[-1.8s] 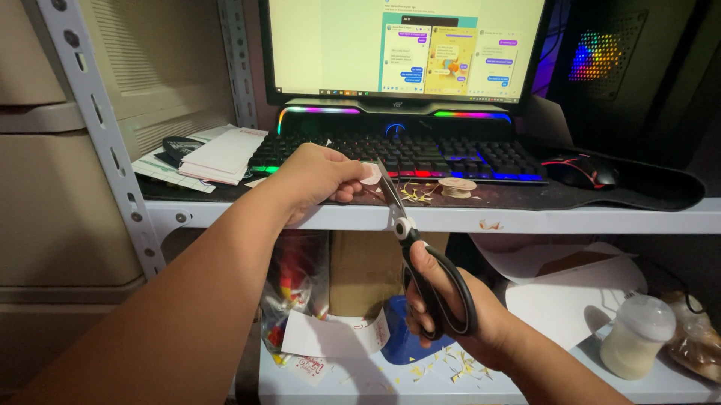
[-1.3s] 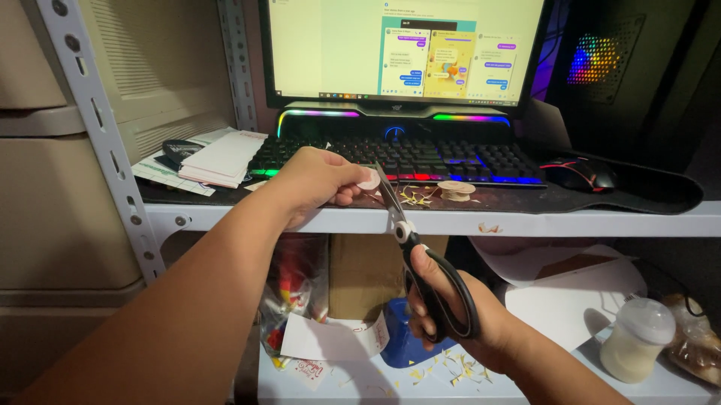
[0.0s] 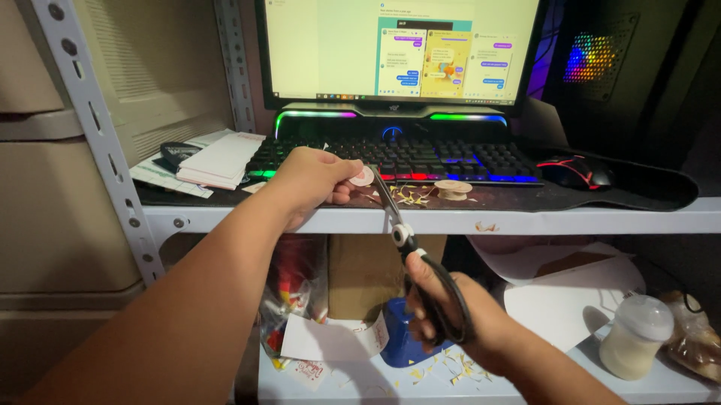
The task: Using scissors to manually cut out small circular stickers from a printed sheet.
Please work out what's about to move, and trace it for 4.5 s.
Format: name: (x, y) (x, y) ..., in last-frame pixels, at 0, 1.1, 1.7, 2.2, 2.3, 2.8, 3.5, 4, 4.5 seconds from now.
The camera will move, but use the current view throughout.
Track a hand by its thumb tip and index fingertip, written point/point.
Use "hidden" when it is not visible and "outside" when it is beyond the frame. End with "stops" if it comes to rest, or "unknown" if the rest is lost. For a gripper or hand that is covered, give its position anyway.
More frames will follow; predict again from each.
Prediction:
black and white scissors: (408, 250) (416, 265) (416, 278) (413, 278) (413, 280) (409, 278) (405, 275) (415, 253) (413, 241)
small white sticker with pink print: hidden hidden (273, 190) (272, 192) (271, 191) (269, 190) (267, 188) (316, 160) (385, 192)
left hand: (361, 163)/(357, 179) (275, 191)/(247, 180) (273, 194)/(257, 187) (277, 195)/(253, 187) (276, 195)/(256, 189) (272, 192)/(274, 178) (269, 191)/(265, 178) (317, 157)/(320, 153) (395, 180)/(382, 188)
right hand: (409, 255)/(423, 309) (412, 265)/(409, 327) (394, 310)/(410, 325) (395, 311)/(410, 326) (394, 313)/(410, 325) (390, 308)/(407, 324) (389, 299)/(408, 332) (400, 270)/(430, 311) (418, 241)/(389, 269)

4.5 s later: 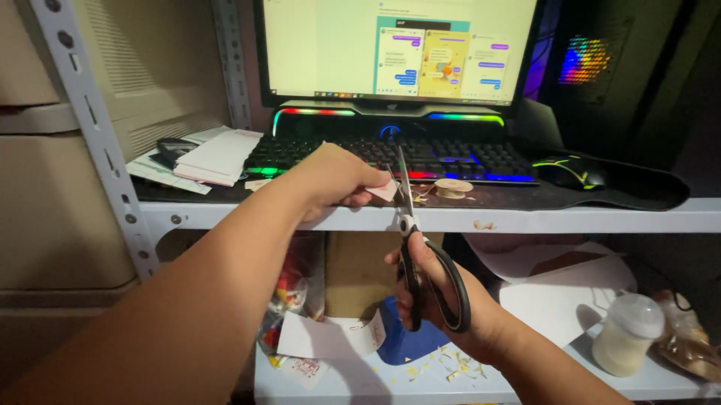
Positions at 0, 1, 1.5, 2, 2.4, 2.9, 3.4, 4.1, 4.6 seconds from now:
small white sticker with pink print: (383, 189) (382, 189) (397, 181) (397, 180) (396, 180) (394, 180) (392, 181) stops
right hand: (416, 237)/(387, 265) (411, 223)/(382, 266) (427, 214)/(398, 258) (428, 216)/(401, 259) (429, 218)/(403, 261) (431, 221)/(403, 264) (431, 224)/(406, 267) stops

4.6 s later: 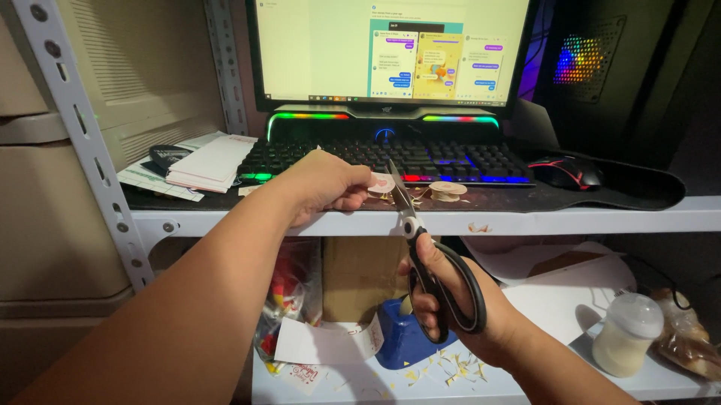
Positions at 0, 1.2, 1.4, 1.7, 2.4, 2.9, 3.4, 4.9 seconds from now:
left hand: (375, 180)/(364, 193) (363, 175)/(361, 185) (362, 174)/(361, 185) (361, 173)/(364, 185) (367, 176)/(364, 188) (372, 180)/(365, 189) (368, 177)/(360, 189) (370, 173)/(368, 184)
right hand: (424, 233)/(404, 276) (421, 243)/(401, 283) (420, 245)/(401, 284) stops

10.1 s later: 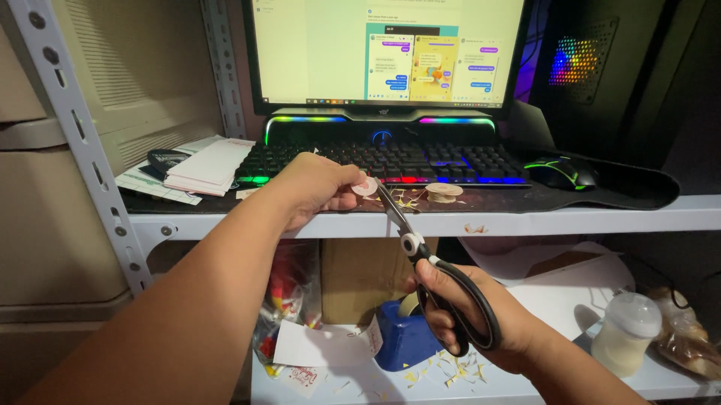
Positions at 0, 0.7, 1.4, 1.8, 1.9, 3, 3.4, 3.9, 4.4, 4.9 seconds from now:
left hand: (364, 178)/(365, 185) (366, 180)/(365, 184) (368, 173)/(364, 182) (369, 183)/(370, 190) (367, 180)/(369, 188) (367, 186)/(368, 190) (367, 190)/(368, 192) stops
right hand: (418, 262)/(404, 295) (419, 258)/(404, 297) (421, 258)/(404, 297) (418, 259)/(406, 296) (418, 259)/(404, 297) (419, 259)/(405, 296) (433, 256)/(406, 293) (438, 259)/(410, 295) stops

